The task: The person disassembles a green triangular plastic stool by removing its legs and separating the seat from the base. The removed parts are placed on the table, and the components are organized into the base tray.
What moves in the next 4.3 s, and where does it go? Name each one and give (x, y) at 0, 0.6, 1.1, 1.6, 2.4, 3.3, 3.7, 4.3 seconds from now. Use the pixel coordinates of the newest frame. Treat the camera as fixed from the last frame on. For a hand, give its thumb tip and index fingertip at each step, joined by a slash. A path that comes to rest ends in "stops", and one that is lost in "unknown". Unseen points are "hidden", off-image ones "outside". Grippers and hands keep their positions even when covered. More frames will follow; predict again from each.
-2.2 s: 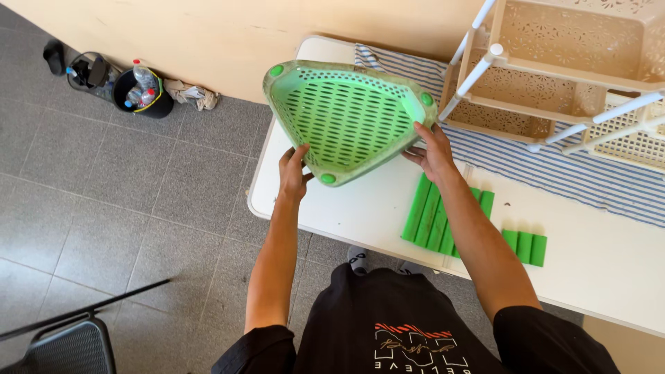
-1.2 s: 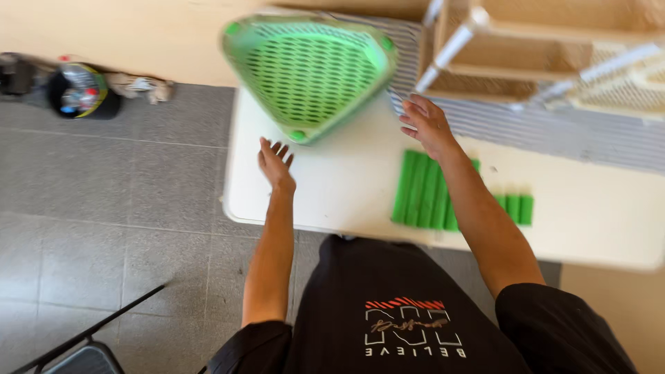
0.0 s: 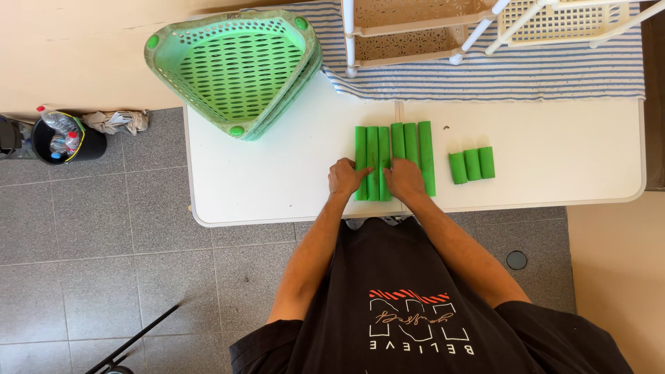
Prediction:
bunch of three long green tubes: (372, 163) (373, 165) (304, 114) (235, 66) (246, 77) (233, 70) stops
bunch of three long green tubes: (414, 156) (414, 156) (414, 156) (414, 156) (414, 156) (410, 158) (410, 158) (381, 142)
left hand: (371, 171)/(354, 175) (370, 170)/(360, 168) (305, 126)/(294, 120) (234, 71)/(227, 70) (246, 88)/(229, 87) (406, 171)/(386, 163) (406, 168)/(389, 164) (376, 155)/(370, 147)
right hand: (385, 171)/(393, 170) (378, 171)/(386, 167) (315, 125)/(315, 119) (250, 70)/(256, 69) (272, 85)/(280, 80) (420, 168)/(435, 159) (415, 169)/(422, 164) (389, 153)/(390, 144)

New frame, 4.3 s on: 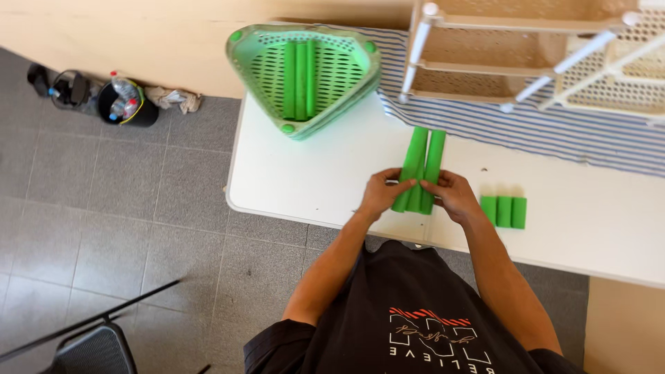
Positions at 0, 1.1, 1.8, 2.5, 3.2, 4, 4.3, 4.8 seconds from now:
bunch of three long green tubes: (420, 171) (304, 82) (294, 73) stops
bunch of three short green tubes: (503, 211) (503, 211) (503, 211) (498, 199) (467, 184) (340, 70) (338, 69) (334, 78)
left hand: (412, 183)/(407, 174) (297, 91)/(290, 87) (378, 154)/(374, 145) (492, 202)/(473, 193) (452, 187)/(446, 174) (335, 80)/(326, 74) (333, 82)/(329, 73) (348, 117)/(345, 112)
right hand: (425, 184)/(426, 175) (310, 97)/(325, 88) (417, 172)/(420, 164) (502, 201)/(514, 200) (467, 188)/(464, 182) (336, 70)/(340, 71) (335, 75)/(340, 76) (368, 111)/(366, 110)

